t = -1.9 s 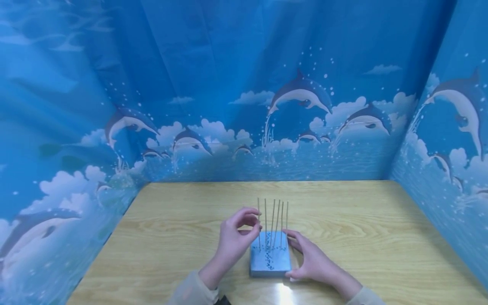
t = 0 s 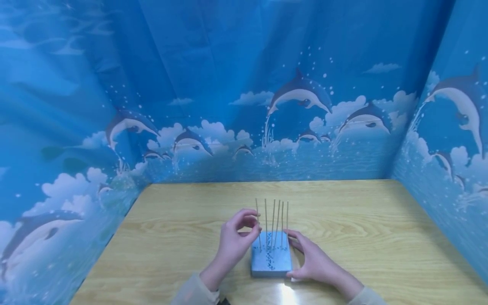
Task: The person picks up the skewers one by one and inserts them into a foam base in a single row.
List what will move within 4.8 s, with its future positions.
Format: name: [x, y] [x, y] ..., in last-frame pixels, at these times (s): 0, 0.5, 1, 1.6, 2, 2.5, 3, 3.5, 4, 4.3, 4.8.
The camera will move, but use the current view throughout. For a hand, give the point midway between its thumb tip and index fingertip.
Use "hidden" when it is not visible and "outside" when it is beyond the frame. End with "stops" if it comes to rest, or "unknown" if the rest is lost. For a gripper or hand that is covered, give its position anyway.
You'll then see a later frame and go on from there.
left hand: [259, 222] [258, 221] [252, 219] [236, 220] [228, 221] [221, 224] [220, 231] [223, 234] [225, 237] [225, 240] [227, 243]

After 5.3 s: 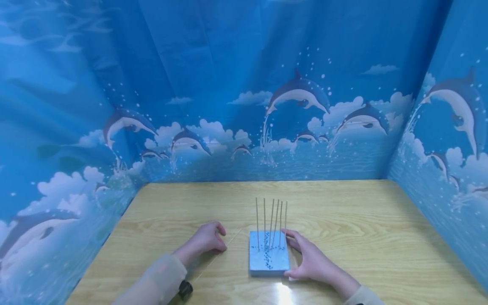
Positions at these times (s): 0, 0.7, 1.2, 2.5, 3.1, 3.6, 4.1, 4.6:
thin wooden skewer: [216, 256] [217, 252] [217, 247] [227, 228] [231, 215] [236, 214] [246, 215] [249, 219]
left hand: [224, 243] [226, 241] [225, 235] [230, 220] [229, 207] [234, 207] [244, 211] [250, 213]

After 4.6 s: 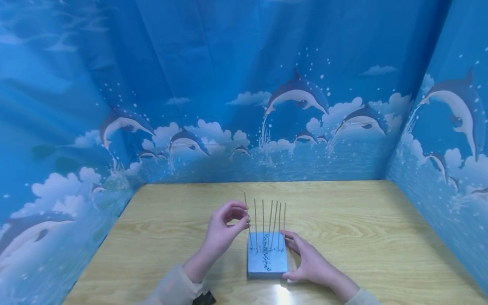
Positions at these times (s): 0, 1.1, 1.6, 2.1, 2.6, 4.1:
left hand: [248, 214] [250, 219] [251, 219] [251, 220] [252, 220] [235, 218]

